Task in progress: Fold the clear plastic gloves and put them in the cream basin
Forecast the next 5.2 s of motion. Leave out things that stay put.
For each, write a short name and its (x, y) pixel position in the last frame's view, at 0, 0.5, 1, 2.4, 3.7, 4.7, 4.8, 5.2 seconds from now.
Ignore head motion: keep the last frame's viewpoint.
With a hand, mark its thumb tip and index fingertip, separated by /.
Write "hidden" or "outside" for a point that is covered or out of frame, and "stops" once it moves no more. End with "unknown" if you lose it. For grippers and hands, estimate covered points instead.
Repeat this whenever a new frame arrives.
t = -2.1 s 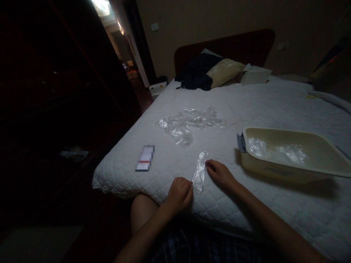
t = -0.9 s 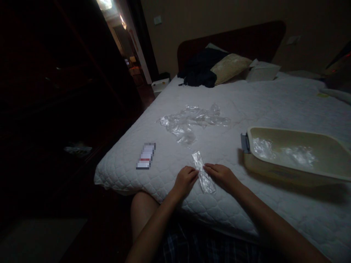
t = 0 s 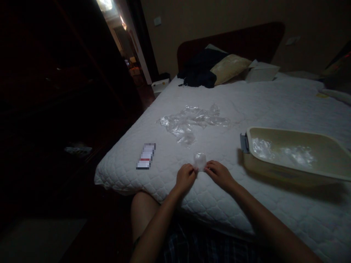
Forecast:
clear plastic glove: (201, 162) (199, 160) (197, 160) (199, 163) (199, 167) (208, 172) (210, 172) (238, 173)
left hand: (197, 169)/(196, 174) (196, 166)/(195, 172) (194, 166)/(194, 169) (196, 172)/(200, 166) (192, 171)/(194, 169) (204, 169)/(202, 165) (206, 169)/(204, 165) (204, 164)/(203, 163)
right hand: (206, 169)/(204, 171) (205, 168)/(206, 167) (203, 171)/(203, 168) (207, 172)/(202, 166) (209, 174)/(203, 170) (211, 163)/(209, 163) (214, 162)/(212, 164) (240, 160)/(238, 162)

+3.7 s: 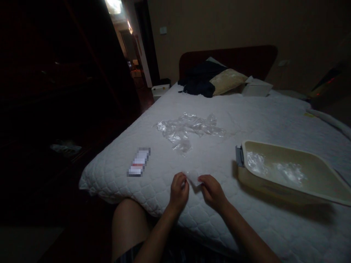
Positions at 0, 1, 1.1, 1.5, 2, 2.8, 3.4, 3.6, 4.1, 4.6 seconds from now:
clear plastic glove: (194, 178) (201, 183) (204, 184) (225, 185) (310, 164) (290, 171) (281, 174) (280, 170) (294, 178) (294, 178)
left hand: (185, 182)/(188, 179) (198, 180)/(196, 176) (201, 181)/(198, 176) (198, 176)/(197, 174) (185, 173)/(186, 173) (184, 173)/(186, 174) (184, 173)/(186, 174) (184, 173)/(186, 174) (181, 172)/(185, 175) (180, 171)/(185, 174)
right hand: (203, 186)/(198, 181) (206, 174)/(204, 175) (209, 174)/(207, 175) (235, 175)/(232, 175) (313, 155)/(315, 159) (298, 164)/(293, 160) (283, 173)/(277, 169) (285, 169)/(276, 165) (204, 146)/(202, 143) (188, 152)/(187, 152)

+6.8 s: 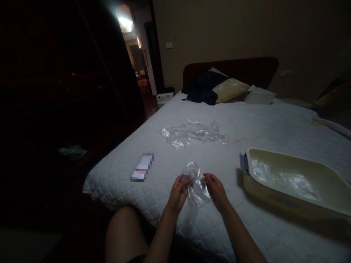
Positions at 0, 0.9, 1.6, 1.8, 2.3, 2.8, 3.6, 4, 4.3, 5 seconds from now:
clear plastic glove: (195, 189) (198, 191) (198, 191) (198, 190) (199, 189) (203, 191) (206, 202) (198, 183) (194, 183) (195, 187)
left hand: (188, 180)/(187, 175) (190, 182)/(188, 176) (188, 180)/(188, 177) (188, 180)/(189, 177) (187, 180)/(188, 177) (180, 181)/(186, 177) (208, 182)/(204, 184) (189, 163)/(188, 169) (183, 166)/(182, 171) (185, 169)/(183, 175)
right hand: (207, 176)/(204, 175) (206, 178)/(204, 175) (200, 183)/(204, 176) (198, 183)/(201, 178) (209, 177)/(209, 178) (221, 176)/(221, 175) (220, 183)/(215, 180) (225, 173)/(212, 172) (209, 176)/(209, 174) (210, 173)/(209, 175)

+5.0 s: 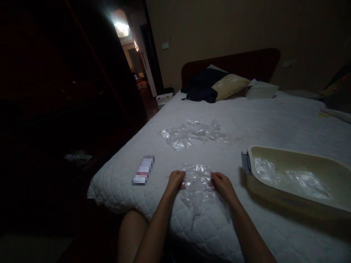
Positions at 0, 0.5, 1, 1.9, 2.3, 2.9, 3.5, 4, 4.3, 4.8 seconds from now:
clear plastic glove: (197, 188) (200, 188) (200, 190) (199, 183) (200, 185) (199, 188) (195, 190) (197, 188) (199, 188) (201, 198)
left hand: (186, 171)/(184, 177) (182, 159)/(182, 169) (184, 162)/(184, 167) (180, 165)/(178, 165) (184, 194)/(183, 187) (186, 200)/(190, 196) (176, 205)/(179, 211) (201, 190)/(204, 187) (201, 193)/(206, 191) (191, 185)/(195, 186)
right hand: (211, 173)/(211, 176) (208, 162)/(209, 171) (208, 165)/(207, 165) (216, 163)/(216, 163) (219, 167)/(218, 167) (208, 174)/(209, 174) (206, 177)/(207, 175) (209, 186)/(207, 183) (211, 192)/(208, 190) (214, 229)/(208, 222)

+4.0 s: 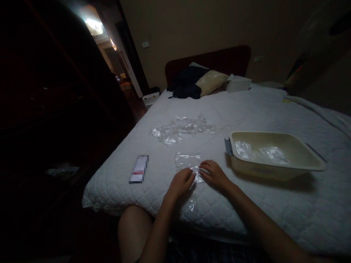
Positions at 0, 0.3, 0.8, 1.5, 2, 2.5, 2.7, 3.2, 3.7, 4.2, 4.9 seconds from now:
clear plastic glove: (190, 175) (192, 175) (195, 182) (184, 182) (191, 182) stops
left hand: (194, 176)/(196, 173) (194, 179)/(198, 176) (185, 174)/(188, 174) (160, 175)/(160, 173) (160, 176)/(160, 174) (160, 175)/(160, 171) (166, 175)/(165, 167) (170, 175)/(169, 165) (170, 175)/(173, 171) (172, 173)/(175, 172) (174, 169)/(173, 167)
right hand: (200, 172)/(199, 169) (203, 176)/(200, 175) (207, 204)/(202, 200) (188, 178)/(189, 182) (169, 180)/(168, 176) (174, 171)/(172, 171) (175, 172)/(174, 172) (176, 171)/(177, 170) (178, 169)/(178, 168) (180, 168)/(180, 169) (181, 164)/(182, 163)

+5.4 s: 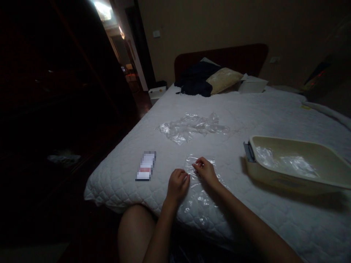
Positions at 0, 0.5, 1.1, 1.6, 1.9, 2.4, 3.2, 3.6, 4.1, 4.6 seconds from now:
left hand: (188, 176)/(190, 175) (189, 183)/(190, 175) (189, 183)/(190, 174) (184, 180)/(187, 173) (207, 189)/(208, 185) (242, 208)/(245, 210) (224, 182)/(226, 182) (215, 177)/(216, 177) (213, 176)/(215, 176) (217, 176)/(219, 176)
right hand: (194, 164)/(196, 165) (194, 166)/(195, 166) (191, 163)/(191, 166) (212, 162)/(212, 164) (238, 168)/(235, 168) (244, 169)/(238, 169) (243, 169)/(239, 169) (242, 170)/(237, 169) (227, 182)/(223, 177) (228, 184)/(223, 176)

